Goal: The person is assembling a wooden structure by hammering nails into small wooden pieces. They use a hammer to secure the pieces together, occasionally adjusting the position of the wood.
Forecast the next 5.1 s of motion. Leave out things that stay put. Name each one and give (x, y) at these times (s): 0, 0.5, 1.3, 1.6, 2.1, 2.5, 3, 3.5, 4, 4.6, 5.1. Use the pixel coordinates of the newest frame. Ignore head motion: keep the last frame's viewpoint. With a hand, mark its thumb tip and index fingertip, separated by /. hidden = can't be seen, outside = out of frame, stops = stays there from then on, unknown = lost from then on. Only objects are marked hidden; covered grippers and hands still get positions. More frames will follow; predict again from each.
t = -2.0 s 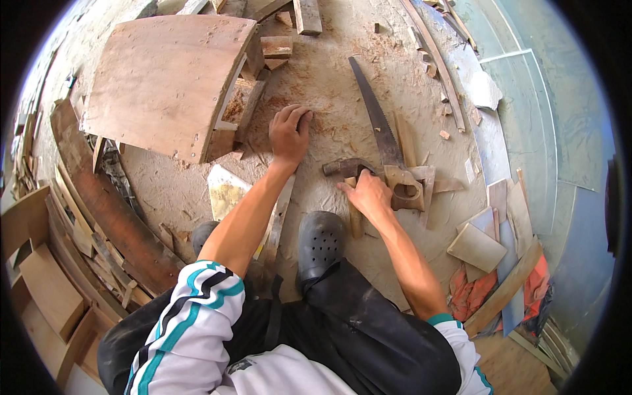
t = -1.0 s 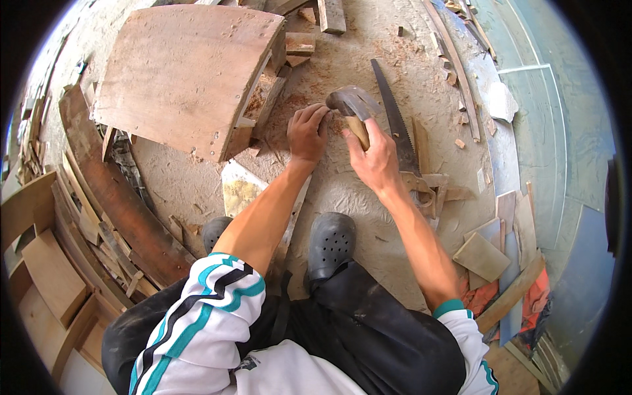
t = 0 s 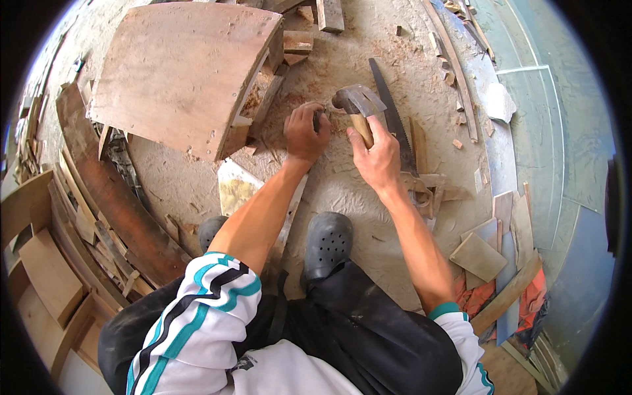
left hand: (322, 114)/(322, 106) (326, 115)/(325, 107) (325, 115)/(325, 106) (326, 115)/(324, 107) (326, 115)/(324, 107) (324, 115)/(324, 107) (325, 115)/(323, 105) (324, 138)/(312, 120) stops

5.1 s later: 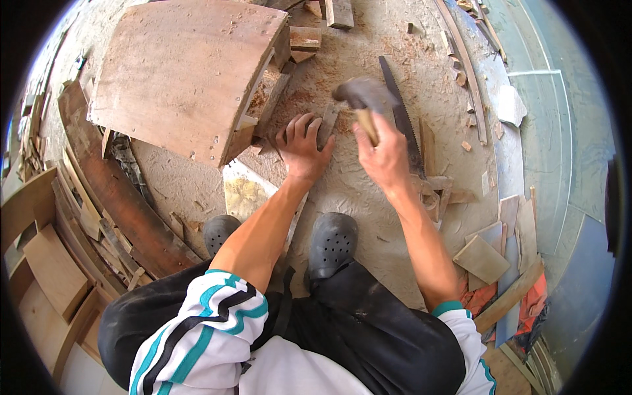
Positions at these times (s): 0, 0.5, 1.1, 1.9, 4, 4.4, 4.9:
claw hammer with wooden handle: (367, 125) (356, 130) (373, 127) (367, 130) (363, 175) (359, 182) (359, 182)
long narrow wooden strip: (304, 192) (304, 191) (303, 191) (304, 190) (320, 181) (318, 193) (269, 151)
left hand: (331, 139)/(319, 121) (331, 140)/(320, 121) (330, 139)/(318, 120) (330, 137)/(318, 118) (347, 121)/(355, 96) (360, 125)/(342, 87) (274, 70)/(235, 46)
right hand: (356, 124)/(364, 114) (351, 133)/(357, 120) (358, 128)/(365, 119) (351, 132)/(361, 112) (357, 166)/(363, 162) (390, 88)/(367, 69) (268, 145)/(264, 127)

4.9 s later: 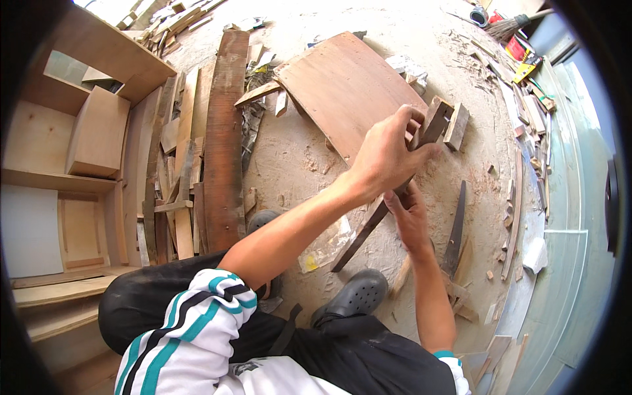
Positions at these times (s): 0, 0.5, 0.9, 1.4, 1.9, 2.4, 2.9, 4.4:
long narrow wooden strip: (397, 190) (465, 210) (453, 239) (453, 216) (461, 219) (447, 214) (434, 220) (420, 205)
angled wooden frame assembly: (269, 91) (257, 91) (258, 84) outside (383, 80) (391, 101) (394, 99) (395, 97)
left hand: (436, 150)/(420, 124) (264, 89)/(264, 104) (285, 89)/(282, 96) (239, 22)/(232, 19) (369, 98)/(362, 84) (377, 114)/(375, 104) (380, 114)/(380, 101) (401, 117)/(401, 107)
right hand: (395, 187)/(395, 177) (484, 196)/(481, 175) (469, 221)/(455, 210) (462, 205)/(446, 196) (466, 208)/(454, 201) (446, 194)/(434, 197) (437, 189)/(422, 196) (431, 186)/(409, 193)

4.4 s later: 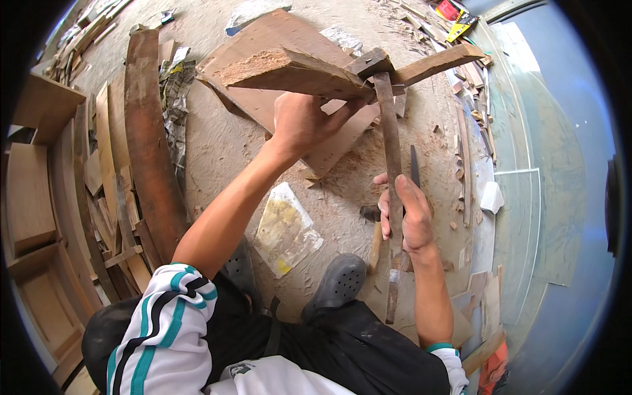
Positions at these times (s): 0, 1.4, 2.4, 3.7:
long narrow wooden strip: (395, 195) (410, 205) (402, 194) (434, 185)
left hand: (361, 104)/(358, 92) (294, 64)/(319, 78) (334, 79)/(340, 107) (331, 85)/(346, 96)
right hand: (405, 174)/(378, 182) (413, 165)/(389, 186) (405, 159)/(397, 157) (424, 156)/(430, 149)

